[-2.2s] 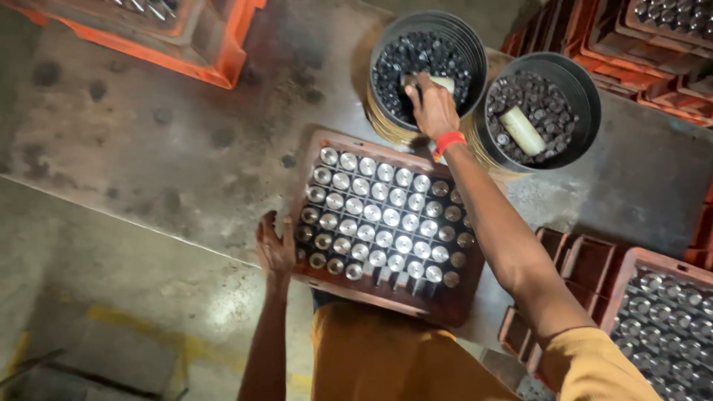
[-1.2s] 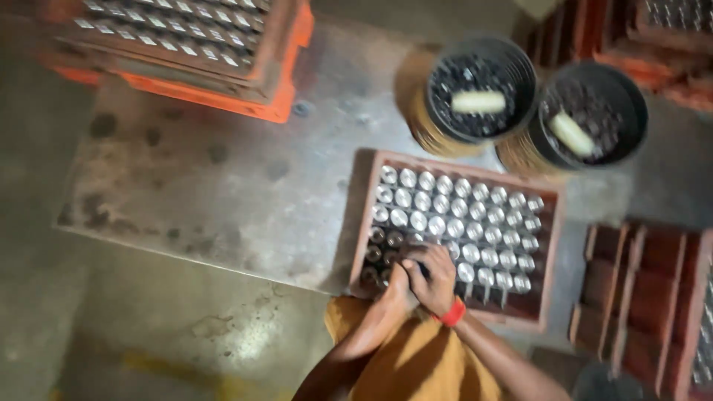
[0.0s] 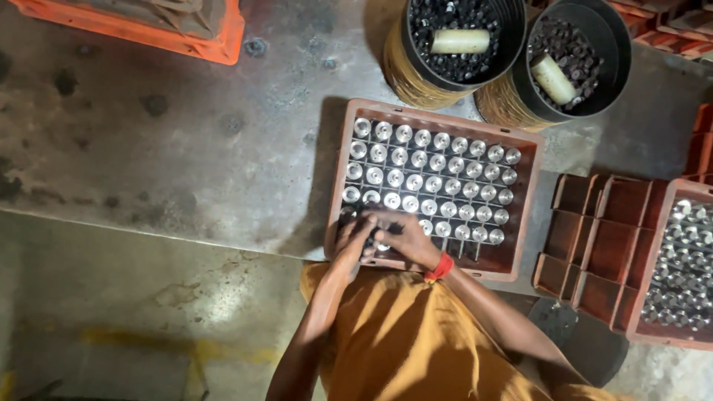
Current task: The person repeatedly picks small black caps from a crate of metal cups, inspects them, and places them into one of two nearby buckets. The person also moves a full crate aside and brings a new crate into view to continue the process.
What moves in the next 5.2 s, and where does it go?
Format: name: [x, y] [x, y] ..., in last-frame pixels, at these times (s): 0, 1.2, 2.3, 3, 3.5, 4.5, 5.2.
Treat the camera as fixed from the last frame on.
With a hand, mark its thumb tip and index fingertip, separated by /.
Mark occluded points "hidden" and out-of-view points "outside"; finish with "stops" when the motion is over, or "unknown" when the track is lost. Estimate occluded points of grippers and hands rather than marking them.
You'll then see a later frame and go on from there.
left hand: [370, 218]/[375, 222] [370, 215]/[367, 201] [352, 205]/[360, 206] [350, 205]/[355, 202] [348, 218]/[354, 220] [361, 218]/[367, 216] [343, 212]/[357, 224]
right hand: [374, 231]/[370, 215] [374, 220]/[366, 220] [385, 180]/[382, 167] [376, 198]/[372, 185] [400, 226]/[397, 209] [397, 210]/[388, 198] [402, 208]/[399, 203]

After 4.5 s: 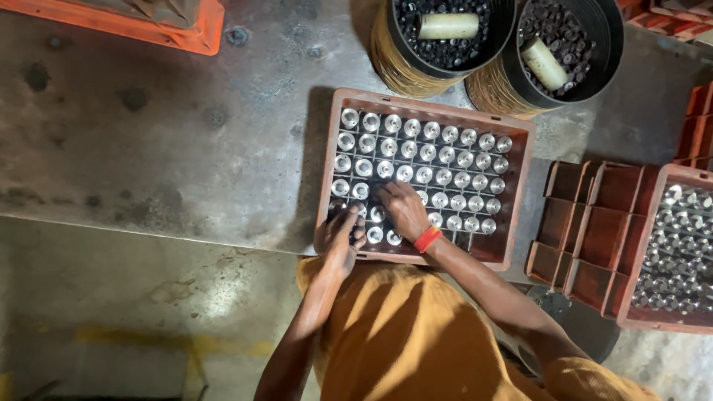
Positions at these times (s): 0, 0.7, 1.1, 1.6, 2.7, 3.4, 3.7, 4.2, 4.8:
handful of small black caps: [353, 233] [345, 229] [333, 232] [345, 231] [357, 216] [369, 224] [355, 216] [362, 221] [356, 226]
left hand: [352, 210]/[358, 208] [333, 205]/[347, 217] [321, 211]/[336, 224] [339, 209]/[345, 211] [353, 199]/[363, 197] [365, 196]/[374, 217] [354, 198]/[360, 205] [363, 199]/[368, 190] [354, 210]/[355, 207]
right hand: [388, 201]/[379, 189] [393, 199]/[390, 194] [369, 201]/[365, 201] [391, 186]/[392, 174] [395, 154]/[387, 140] [377, 206]/[371, 198] [394, 128]/[392, 118] [385, 181]/[380, 170] [402, 230]/[393, 215]

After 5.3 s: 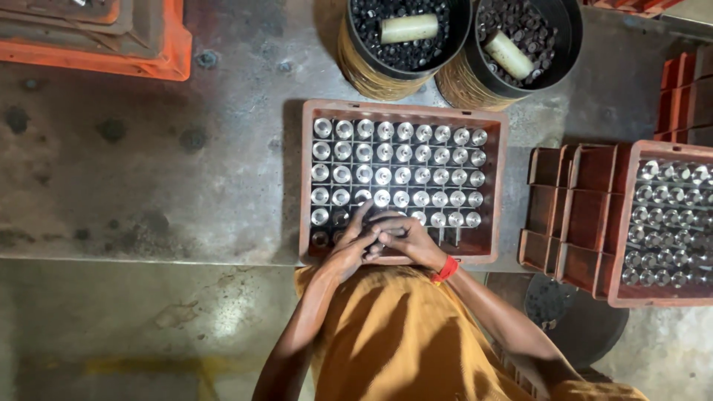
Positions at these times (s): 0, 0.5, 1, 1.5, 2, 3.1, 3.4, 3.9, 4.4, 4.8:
handful of small black caps: [365, 238] [347, 235] [362, 233] [350, 226] [343, 230] hidden hidden hidden hidden hidden
handful of small black caps: hidden hidden hidden hidden hidden hidden hidden [368, 193] [363, 215] [350, 220]
left hand: [375, 230]/[373, 205] [346, 215]/[357, 210] [362, 214]/[363, 213] [352, 207]/[359, 210] [342, 212]/[345, 212] [326, 200]/[329, 198] [331, 197]/[335, 197] [358, 179]/[382, 174] [359, 186]/[368, 187] [343, 195]/[351, 197]
right hand: [379, 235]/[372, 226] [383, 208]/[376, 195] [386, 201]/[384, 194] [385, 194]/[383, 172] [391, 158]/[388, 148] [380, 59]/[380, 49] [394, 30]/[399, 27] [362, 178]/[361, 176] [390, 135]/[389, 125] [389, 131]/[376, 125]

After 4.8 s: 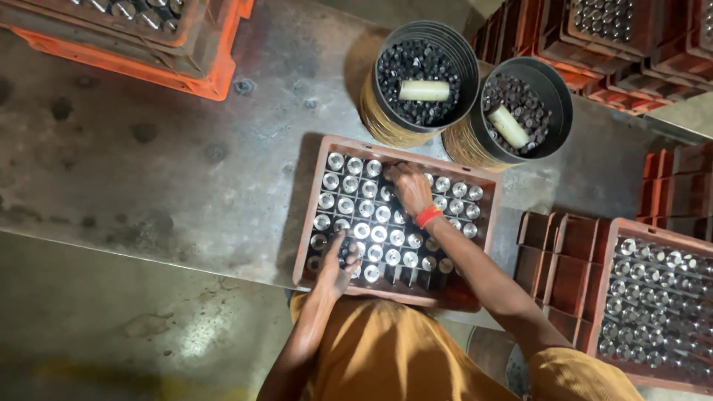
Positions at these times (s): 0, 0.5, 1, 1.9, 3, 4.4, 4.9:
handful of small black caps: [345, 254] [327, 263] [332, 276] [369, 274] [354, 266] [353, 258] [350, 256]
left hand: [343, 230]/[349, 232] [318, 245]/[333, 250] [327, 261]/[337, 255] [372, 256]/[374, 247] [360, 247]/[372, 245] [355, 237]/[366, 238] [352, 234]/[362, 237]
right hand: [394, 177]/[383, 170] [385, 248]/[370, 241] [389, 250]/[387, 240] [383, 277]/[385, 261] [393, 251]/[387, 238] [400, 220]/[403, 209] [401, 204]/[404, 190]

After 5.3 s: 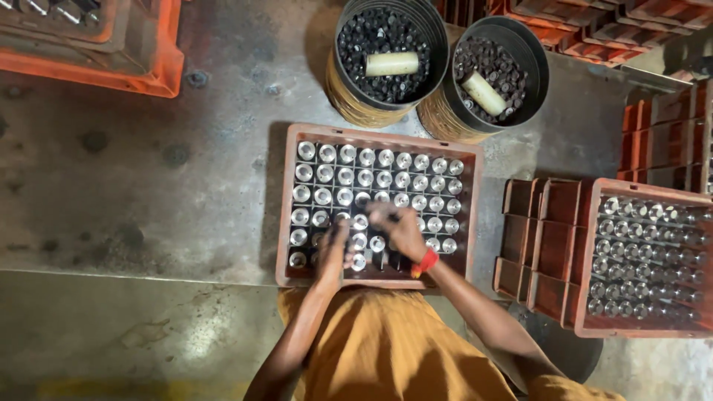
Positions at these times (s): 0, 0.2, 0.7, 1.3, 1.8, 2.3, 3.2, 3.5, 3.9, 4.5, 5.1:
handful of small black caps: [344, 246] [330, 245] [344, 249] [346, 258] [359, 261] [345, 262] [356, 259] [340, 262] [343, 261] [338, 257] [351, 254]
left hand: [345, 224]/[355, 222] [324, 227]/[331, 224] [349, 236]/[348, 221] [346, 245]/[352, 244] [368, 246]/[374, 241] [343, 241]/[350, 244] [357, 243]/[361, 245] [340, 243]/[346, 244] [344, 241]/[351, 238] [334, 237]/[341, 238] [352, 238]/[358, 226]
right hand: [372, 214]/[370, 205] [386, 161]/[384, 152] [379, 213]/[375, 200] [403, 259]/[391, 242] [391, 256]/[392, 236] [398, 230]/[397, 219] [380, 242]/[377, 234] [405, 207]/[398, 191] [403, 209]/[397, 193] [406, 184]/[397, 173] [388, 213]/[386, 200]

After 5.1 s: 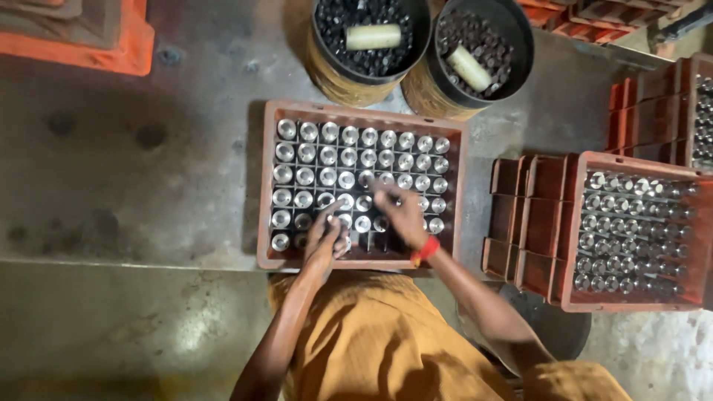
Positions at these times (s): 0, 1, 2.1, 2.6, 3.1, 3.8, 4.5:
handful of small black caps: [338, 237] [326, 242] [363, 250] [338, 250] hidden hidden hidden
cream plastic cylinder: [373, 37] [373, 37] [373, 37] [373, 37] [373, 37] [362, 73] [366, 61]
left hand: [338, 221]/[344, 209] [330, 222]/[340, 217] [371, 245]/[369, 231] [346, 235]/[350, 236] [349, 123]/[345, 122] [361, 41]/[354, 44] outside
right hand: [374, 194]/[372, 181] [388, 153]/[394, 137] [373, 254]/[370, 239] [401, 228]/[393, 212] [456, 205]/[455, 195] [441, 216]/[444, 204] [440, 206]/[445, 195]

